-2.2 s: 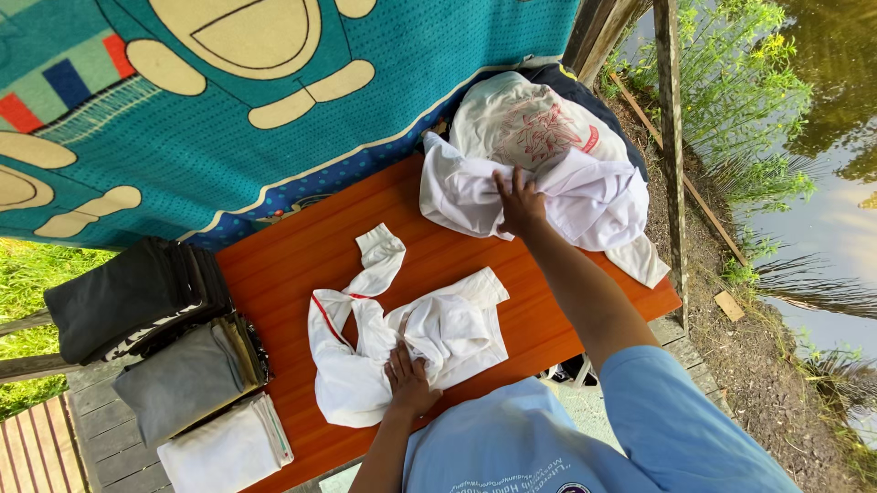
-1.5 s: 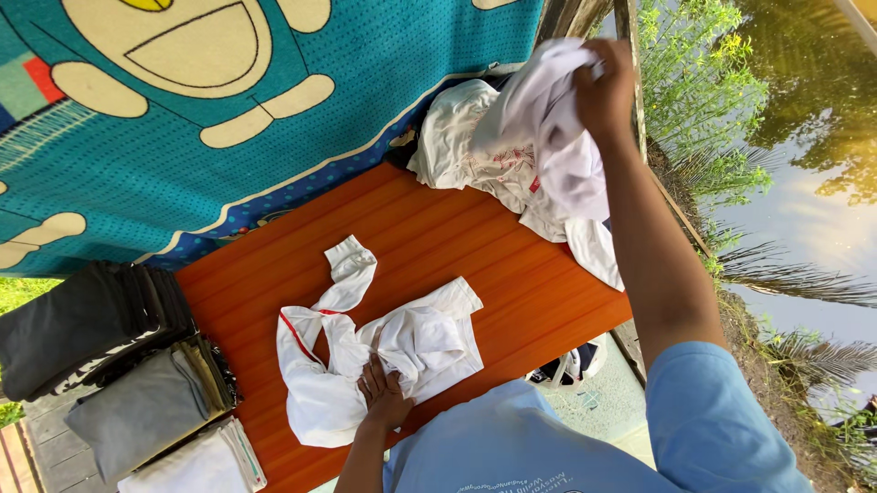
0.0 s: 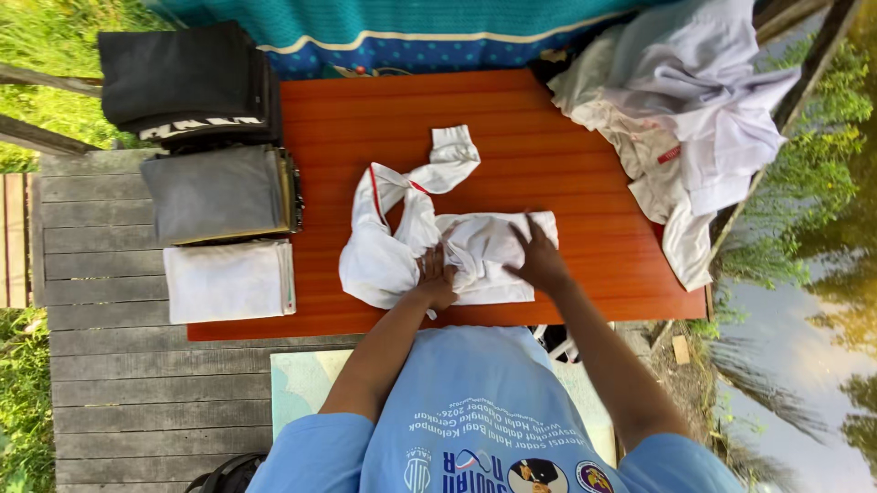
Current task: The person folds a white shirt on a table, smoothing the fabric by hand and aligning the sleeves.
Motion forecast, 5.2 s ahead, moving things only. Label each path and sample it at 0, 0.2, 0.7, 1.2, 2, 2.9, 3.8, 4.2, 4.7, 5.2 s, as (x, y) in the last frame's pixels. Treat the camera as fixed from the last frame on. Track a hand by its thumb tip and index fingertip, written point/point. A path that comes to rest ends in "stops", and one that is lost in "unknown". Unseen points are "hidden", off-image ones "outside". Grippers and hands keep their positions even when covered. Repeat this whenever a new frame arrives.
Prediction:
white hooded shirt with red sleeve stripes: (438, 249) (438, 247) (446, 246) (439, 216) (468, 228) (420, 287) (431, 314) (447, 154) (453, 130) (453, 169)
left hand: (457, 297)/(452, 265) (454, 298)/(452, 271) (394, 246)/(392, 231) (374, 149)/(366, 140) (406, 209)/(389, 195) (320, 302)/(350, 285) (369, 325)/(356, 319) (337, 132)/(301, 108) (398, 257)/(380, 232) (354, 308)/(356, 293)
right hand: (505, 270)/(511, 225) (475, 293)/(479, 247) (536, 245)/(537, 226) (563, 201)/(571, 165) (527, 207)/(533, 180) (488, 270)/(499, 234) (536, 306)/(537, 296) (567, 136)/(589, 105) (540, 226)/(552, 192) (563, 239)/(557, 222)

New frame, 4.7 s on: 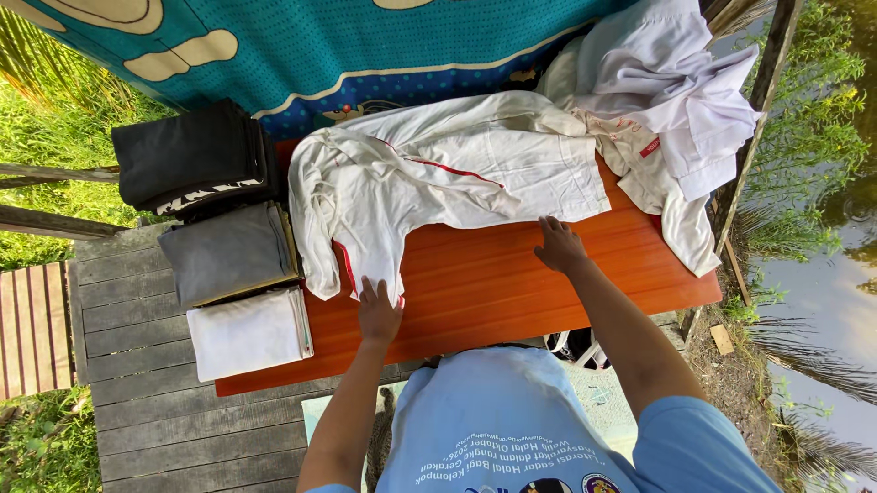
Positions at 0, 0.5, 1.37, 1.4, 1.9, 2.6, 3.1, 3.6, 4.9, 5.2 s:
white hooded shirt with red sleeve stripes: (438, 171) (443, 207) (397, 141) (395, 136) (429, 187) (436, 221) (440, 235) (426, 243) (418, 256) (423, 262)
left hand: (401, 299)/(381, 278) (364, 355)/(365, 340) (224, 180)/(210, 157) (216, 183)/(202, 159) (338, 330)/(328, 318) (322, 334)/(332, 331) (395, 336)/(366, 312) (442, 260)/(405, 240) stops
right hand: (535, 250)/(542, 216) (559, 260)/(551, 244) (594, 97)/(595, 83) (597, 96)/(597, 82) (585, 249)/(578, 240) (563, 262)/(557, 250) (522, 202)/(535, 177) (483, 220)/(475, 206) (425, 179)/(421, 140) (513, 287)/(509, 257)

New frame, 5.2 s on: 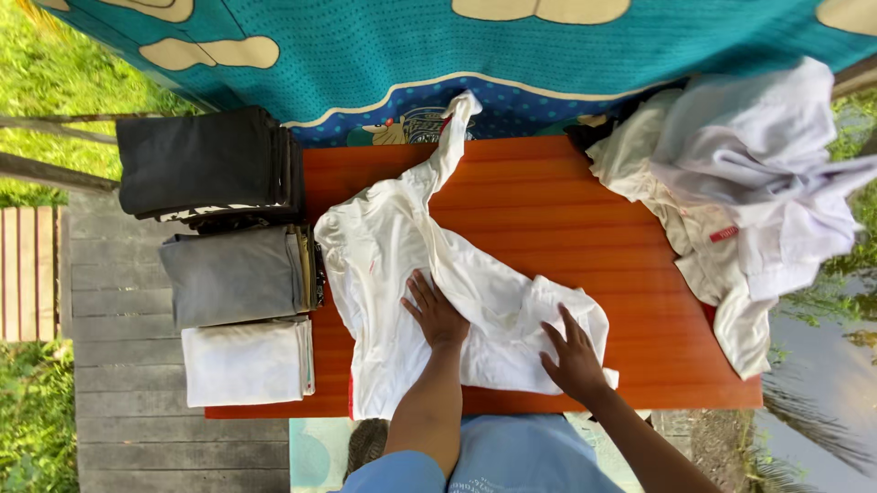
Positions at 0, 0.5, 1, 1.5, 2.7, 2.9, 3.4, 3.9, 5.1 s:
white hooded shirt with red sleeve stripes: (445, 301) (442, 297) (475, 268) (487, 265) (499, 274) (495, 275) (497, 282) (494, 282) (501, 264)
left hand: (465, 301)/(427, 276) (397, 350)/(387, 322) (366, 339)/(339, 333) (380, 304)/(388, 308) (399, 360)/(375, 339) (425, 413)/(412, 368) (411, 406)/(408, 368) (406, 405)/(391, 375) (349, 279)/(341, 272)
right hand: (541, 355)/(543, 322) (535, 346)/(556, 300) (620, 242)/(659, 221) (575, 385)/(588, 348) (647, 377)/(645, 365) (640, 379)/(636, 367) (628, 379)/(628, 368) (618, 382)/(612, 372) (673, 327)/(684, 312)

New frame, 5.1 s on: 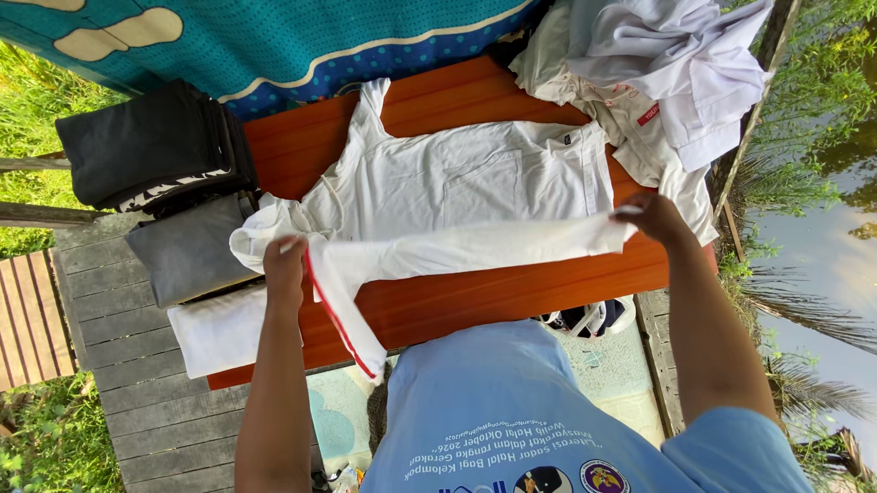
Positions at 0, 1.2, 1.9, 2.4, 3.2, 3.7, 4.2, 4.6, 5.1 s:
left hand: (304, 241)/(297, 238) (327, 275)/(322, 270) (314, 281)/(305, 277) (379, 280)/(357, 257) (393, 277)/(366, 253) (392, 279)/(364, 253) (392, 279)/(364, 254) (391, 281)/(363, 256) (355, 306)/(327, 293)
right hand: (612, 219)/(623, 205) (628, 231)/(629, 230) (635, 236)/(633, 229) (542, 248)/(564, 224) (502, 250)/(532, 220) (502, 248)/(530, 216) (503, 248)/(532, 217) (503, 250)/(532, 219) (496, 248)/(525, 218)

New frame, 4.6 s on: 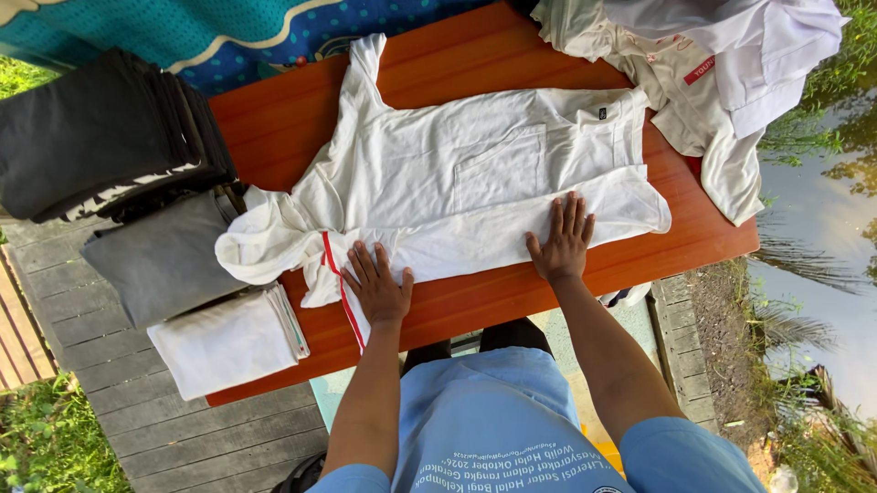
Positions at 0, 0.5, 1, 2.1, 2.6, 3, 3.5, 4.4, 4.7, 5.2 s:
white hooded shirt with red sleeve stripes: (459, 192) (449, 187) (449, 190) (455, 188) (457, 192) (455, 190) (470, 206) (483, 202) stops
left hand: (407, 271)/(375, 245) (369, 299)/(338, 288) (370, 300)/(366, 309) (381, 230)/(385, 239) (361, 244)/(357, 246) (365, 284)/(344, 255) (385, 241)/(374, 211) (335, 259)/(344, 233) (340, 313)/(317, 264) (364, 285)/(353, 279)
right hand: (529, 233)/(561, 198) (521, 230)/(553, 197) (497, 253)/(508, 225) (572, 241)/(563, 225) (571, 234)/(566, 231) (594, 236)/(606, 207) (596, 219)/(629, 190) (621, 222)/(652, 184) (621, 225)/(651, 185) (643, 226)/(659, 201)

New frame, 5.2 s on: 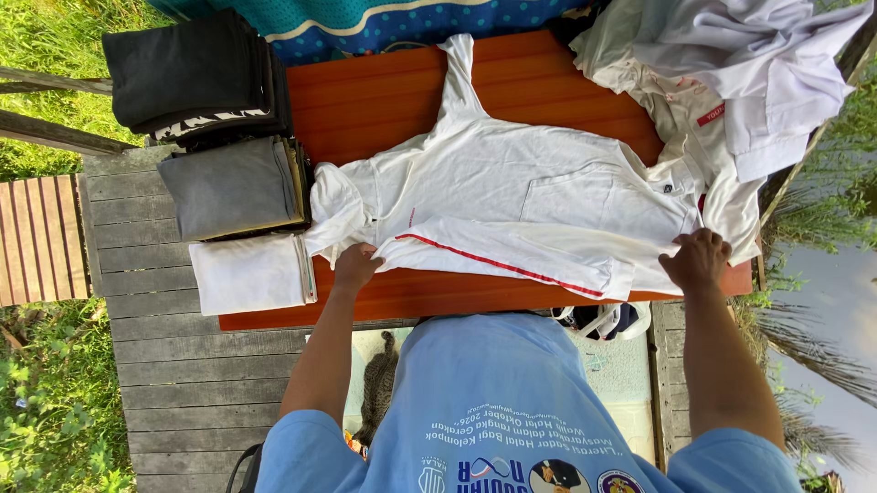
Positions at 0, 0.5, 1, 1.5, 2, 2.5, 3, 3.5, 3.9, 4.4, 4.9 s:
left hand: (382, 260)/(374, 253) (383, 244)/(384, 242) (372, 247)/(369, 245) (410, 248)/(403, 211) (361, 255)/(339, 229) (345, 237)/(328, 225) (404, 268)/(397, 258) (425, 260)/(422, 253) (418, 214)/(409, 197) (381, 253)/(379, 242) (377, 262)/(376, 255)
right hand: (658, 255)/(678, 234) (697, 260)/(706, 251) (691, 278)/(705, 273) (677, 268)/(705, 259) (679, 251)/(700, 246) (683, 247)/(703, 248) (686, 252)/(704, 247) (698, 249)/(705, 250) (701, 244)/(710, 245) (700, 249)/(706, 250) (698, 262)/(705, 259)

